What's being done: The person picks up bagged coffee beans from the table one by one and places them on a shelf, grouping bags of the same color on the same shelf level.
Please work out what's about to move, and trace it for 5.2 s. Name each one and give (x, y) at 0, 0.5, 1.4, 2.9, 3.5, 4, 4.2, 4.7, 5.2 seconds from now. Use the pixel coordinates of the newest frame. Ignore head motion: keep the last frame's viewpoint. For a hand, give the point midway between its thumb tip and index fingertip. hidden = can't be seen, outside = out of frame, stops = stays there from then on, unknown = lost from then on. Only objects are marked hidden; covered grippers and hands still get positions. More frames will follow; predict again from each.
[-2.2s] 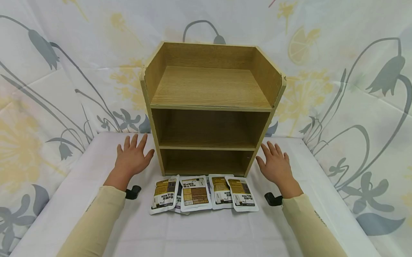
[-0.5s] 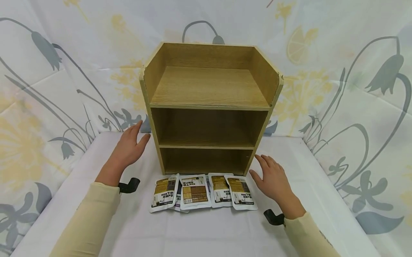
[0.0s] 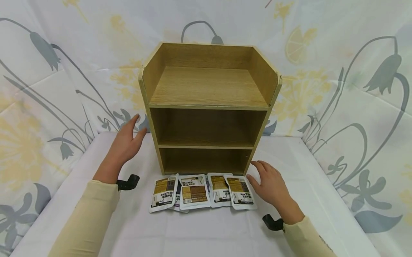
white and brown coffee bag: (241, 192) (241, 192) (241, 192) (238, 192) (238, 192) (236, 188) (235, 186) (233, 180) (229, 175)
left hand: (144, 120) (145, 115) (144, 105) (155, 88) (157, 87) (157, 85) (158, 85) stops
right hand: (251, 169) (246, 174) (241, 183) (233, 195) (237, 195) (238, 188) (238, 185) (236, 180) (234, 178)

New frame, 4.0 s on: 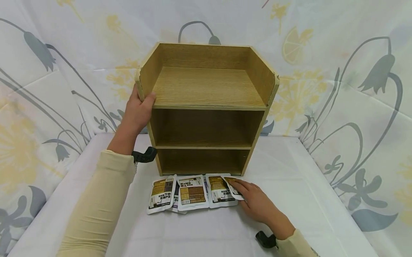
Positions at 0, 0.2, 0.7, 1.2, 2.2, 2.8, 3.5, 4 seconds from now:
white and brown coffee bag: (234, 188) (233, 186) (231, 180) (227, 176) (227, 161) (230, 150) (232, 131) (234, 117)
right hand: (236, 188) (237, 186) (234, 180) (232, 178) (234, 165) (236, 151) (242, 133) (246, 120)

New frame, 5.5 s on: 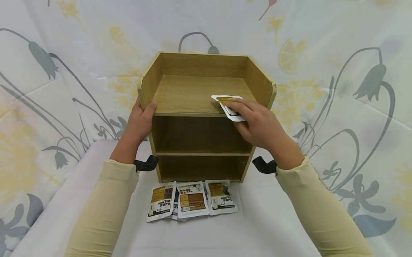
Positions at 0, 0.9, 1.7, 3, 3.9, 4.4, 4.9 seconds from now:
white and brown coffee bag: (230, 106) (231, 99) (232, 96) stops
left hand: (157, 96) (157, 95) (157, 96) (155, 100) (144, 86) (147, 89) (149, 89)
right hand: (233, 113) (226, 104) (225, 100) (238, 120) (235, 140) (232, 149) (229, 159)

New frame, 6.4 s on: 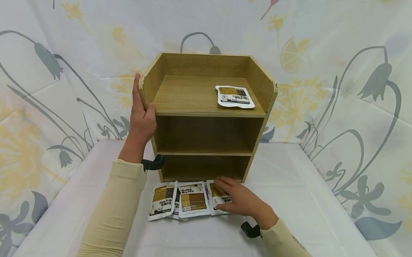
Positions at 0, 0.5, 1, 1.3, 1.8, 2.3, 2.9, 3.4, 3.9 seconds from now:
white and brown coffee bag: (221, 197) (221, 197) (221, 196) (220, 195) (220, 190) (219, 185) (217, 177) (215, 170) (213, 161)
right hand: (217, 193) (215, 199) (216, 200) (219, 197) (221, 191) (223, 185) (223, 178) (223, 171) (225, 162)

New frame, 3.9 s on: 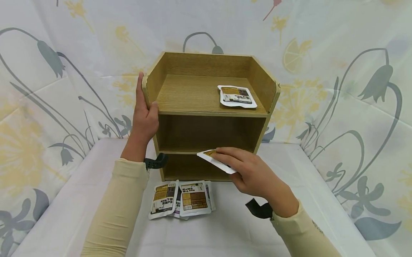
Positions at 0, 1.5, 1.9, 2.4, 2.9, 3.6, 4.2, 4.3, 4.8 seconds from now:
white and brown coffee bag: (217, 160) (209, 133) (204, 123) (198, 115) (193, 109) (193, 101) (192, 95) stops
right hand: (227, 161) (219, 137) (215, 127) (207, 119) (199, 113) (190, 108) (184, 99) stops

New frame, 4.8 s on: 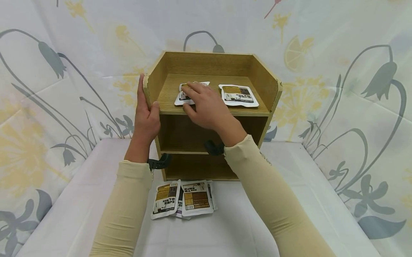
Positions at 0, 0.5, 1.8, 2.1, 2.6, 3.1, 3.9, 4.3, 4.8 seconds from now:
right hand: (185, 97) (188, 106) (195, 153) (195, 161) (194, 172) (193, 181) (191, 194) (190, 202) (189, 204)

